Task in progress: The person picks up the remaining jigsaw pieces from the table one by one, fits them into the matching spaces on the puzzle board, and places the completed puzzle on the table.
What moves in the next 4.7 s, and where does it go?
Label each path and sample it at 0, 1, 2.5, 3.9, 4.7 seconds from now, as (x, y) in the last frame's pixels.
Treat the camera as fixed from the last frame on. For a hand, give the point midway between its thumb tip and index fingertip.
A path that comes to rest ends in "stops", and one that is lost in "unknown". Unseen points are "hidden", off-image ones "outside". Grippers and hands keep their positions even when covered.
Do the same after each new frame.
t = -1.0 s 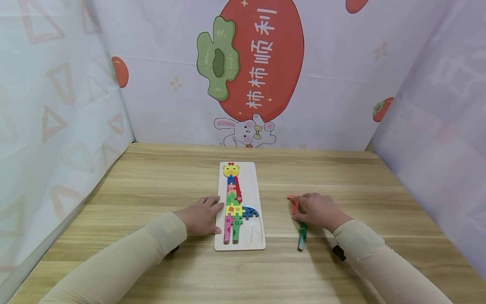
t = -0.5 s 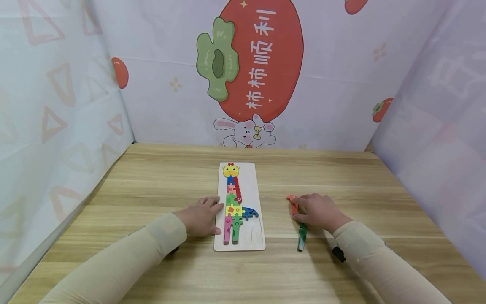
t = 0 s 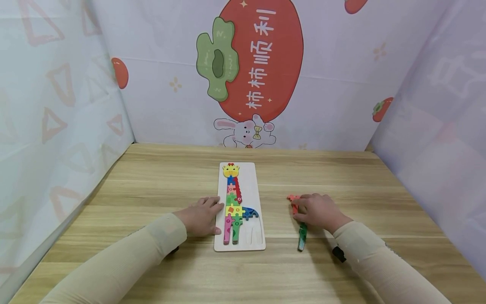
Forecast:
orange giraffe leg puzzle piece: (294, 203) (293, 193) (288, 190) (280, 191) (276, 193)
right hand: (294, 212) (294, 205) (288, 201) (280, 203) (276, 206)

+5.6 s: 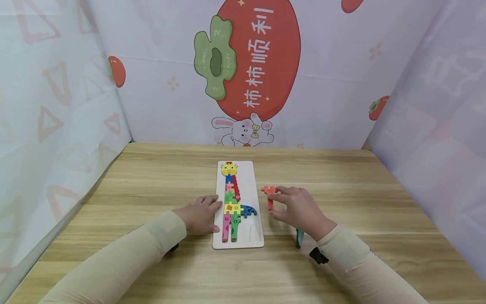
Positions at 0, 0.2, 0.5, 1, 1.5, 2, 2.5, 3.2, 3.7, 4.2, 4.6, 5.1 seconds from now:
orange giraffe leg puzzle piece: (270, 194) (269, 195) (266, 197) (265, 198) (263, 200) (263, 201) (261, 202) (260, 204) (260, 205) (259, 206) (257, 208) (256, 209)
right hand: (269, 207) (268, 208) (266, 210) (264, 213) (262, 215) (261, 216) (260, 217) (259, 219) (259, 221) (258, 222) (257, 224) (255, 225)

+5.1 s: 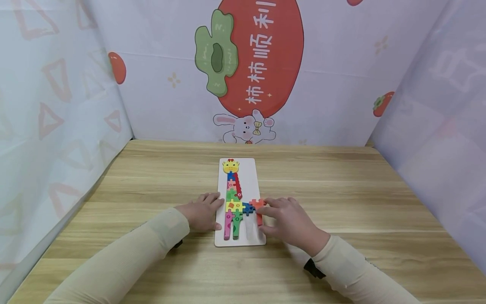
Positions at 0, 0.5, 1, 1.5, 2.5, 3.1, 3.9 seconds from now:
orange giraffe leg puzzle piece: (258, 208) (257, 210) (256, 212) (255, 213) (252, 215) (251, 217) (249, 218)
right hand: (258, 224) (256, 226) (255, 227) (254, 228) (251, 231) stops

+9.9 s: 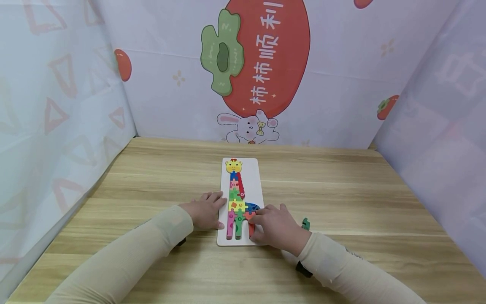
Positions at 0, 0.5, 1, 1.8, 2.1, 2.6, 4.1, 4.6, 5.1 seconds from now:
right hand: (250, 233) (250, 233) (249, 229) (248, 225) (248, 224) (252, 222) (261, 221) (263, 220) (266, 220)

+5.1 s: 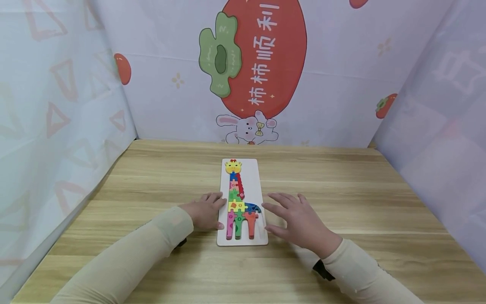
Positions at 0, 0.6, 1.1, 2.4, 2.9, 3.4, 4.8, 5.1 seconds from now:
right hand: (265, 219) (268, 218) (270, 217) (279, 217) (282, 217) (284, 217) unknown

